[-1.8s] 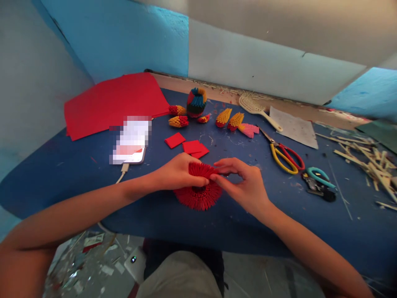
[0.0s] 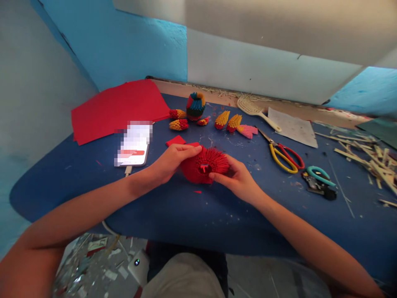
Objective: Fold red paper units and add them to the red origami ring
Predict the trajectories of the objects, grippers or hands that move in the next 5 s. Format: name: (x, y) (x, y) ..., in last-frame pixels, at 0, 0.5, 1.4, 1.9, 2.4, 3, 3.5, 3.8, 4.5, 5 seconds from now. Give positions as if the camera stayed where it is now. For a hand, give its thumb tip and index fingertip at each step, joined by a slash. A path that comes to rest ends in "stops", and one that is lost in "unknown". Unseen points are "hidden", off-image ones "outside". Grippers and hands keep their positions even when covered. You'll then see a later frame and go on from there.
red origami ring: (204, 166) (205, 166) (202, 170) (235, 160) stops
left hand: (204, 149)/(205, 157) (206, 150)/(201, 162) (209, 156)/(201, 167) (202, 149)/(206, 150) (205, 174)/(205, 169) (206, 170)/(204, 173) (203, 178)/(209, 170) (202, 179)/(208, 172) (206, 177)/(210, 175) (208, 180)/(207, 183)
right hand: (209, 175)/(209, 163) (210, 173)/(209, 160) (211, 162)/(207, 156) (234, 156)/(235, 146) (247, 149)/(250, 143) (211, 183)/(206, 182) (207, 183)/(211, 164) (208, 180)/(207, 169) (209, 173)/(209, 172) (214, 176)/(210, 171)

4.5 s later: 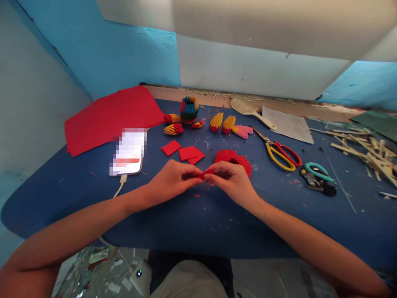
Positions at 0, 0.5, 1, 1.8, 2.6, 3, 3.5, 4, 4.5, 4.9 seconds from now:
small red paper piece: (203, 175) (204, 179) (201, 167) (203, 176) (205, 178) (206, 182) (201, 173) (206, 178) (207, 173) (203, 177)
left hand: (202, 181)/(206, 179) (204, 185)/(203, 187) (204, 169)/(203, 173) (201, 182)/(205, 180) (199, 181)/(204, 180) (200, 184)/(203, 186) (196, 173)/(195, 178) (203, 181)/(201, 187) (198, 175)/(199, 180) (199, 178)/(204, 180)
right hand: (204, 177)/(205, 176) (209, 180)/(205, 175) (209, 180)/(202, 178) (208, 182)/(205, 182) (208, 180)/(206, 177) (210, 183)/(209, 184) (207, 183)/(208, 173) (203, 189)/(203, 178) (213, 176)/(209, 171) (209, 179)/(203, 176)

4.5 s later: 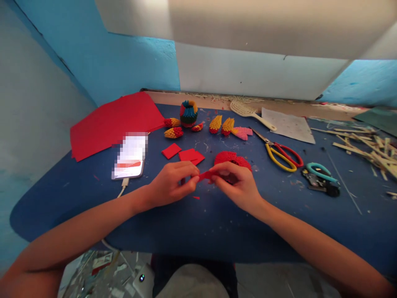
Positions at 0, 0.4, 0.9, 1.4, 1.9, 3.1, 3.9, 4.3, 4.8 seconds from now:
small red paper piece: (205, 175) (202, 179) (198, 182) (197, 181) (200, 180) (204, 173) (208, 181) (205, 176) (205, 184)
left hand: (197, 177)/(198, 182) (198, 180)/(204, 182) (198, 180)/(201, 186) (199, 179)/(201, 185) (200, 179)/(202, 185) (203, 179)/(202, 188) (206, 179)/(204, 183) (203, 180)/(201, 182) (201, 183)/(200, 191)
right hand: (212, 178)/(208, 174) (209, 181)/(202, 178) (212, 179)/(203, 179) (213, 181)/(203, 183) (205, 179)/(207, 170) (206, 176)/(208, 174) (213, 180)/(207, 183) (206, 181)/(206, 168) (208, 182)/(205, 181)

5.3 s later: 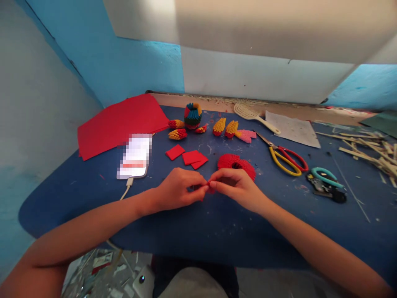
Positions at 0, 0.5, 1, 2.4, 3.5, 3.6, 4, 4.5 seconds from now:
small red paper piece: (209, 186) (207, 190) (208, 168) (209, 178) (211, 175) (210, 178) (209, 180) (206, 185)
left hand: (206, 189)/(206, 194) (203, 191)/(203, 202) (202, 170)/(208, 178) (204, 181)/(212, 187) (205, 180)/(210, 180) (206, 182)/(210, 182) (207, 187)/(208, 187) (205, 188)/(205, 192)
right hand: (210, 184)/(208, 185) (213, 188)/(207, 189) (208, 187)/(203, 170) (214, 182)/(208, 180) (216, 178)/(215, 178) (215, 180)/(215, 179) (213, 181)/(212, 183) (211, 185)/(209, 187)

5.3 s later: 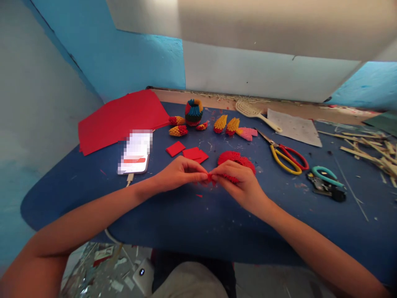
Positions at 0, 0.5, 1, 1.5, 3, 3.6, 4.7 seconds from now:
small red paper piece: (210, 177) (211, 173) (209, 176) (207, 174) (209, 175) (211, 181) (212, 145)
left hand: (208, 178)/(209, 180) (208, 176)/(206, 177) (207, 177)/(209, 178) (203, 176)/(206, 179) (207, 176)/(201, 185) (205, 182)/(210, 181) (191, 157)/(192, 154)
right hand: (214, 177)/(209, 179) (211, 178)/(208, 176) (213, 175)/(209, 177) (211, 174)/(207, 176) (211, 179)/(206, 174) (214, 179)/(215, 180) (217, 147)/(218, 150)

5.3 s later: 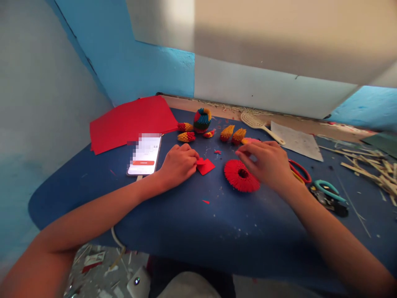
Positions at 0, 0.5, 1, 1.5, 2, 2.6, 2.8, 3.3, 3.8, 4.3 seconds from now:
small red paper piece: (200, 162) (219, 177) (225, 179) (224, 180) (223, 185) (221, 173) (220, 177) (218, 182) (221, 185) (225, 183)
left hand: (196, 165)/(196, 166) (208, 176)/(209, 178) (214, 185)/(216, 180) (215, 186)/(217, 185) (218, 192)/(216, 195) (220, 179)/(218, 185) (217, 178)/(221, 184) (213, 184)/(217, 186) (214, 189)/(218, 189) (215, 184)/(218, 185)
right hand: (238, 154)/(239, 155) (223, 186)/(221, 172) (222, 186)/(222, 173) (221, 185)/(219, 184) (220, 186)/(221, 191) (224, 183)/(226, 175) (224, 183)/(219, 181) (220, 188)/(216, 188) (221, 186)/(219, 187) (220, 187)/(222, 181)

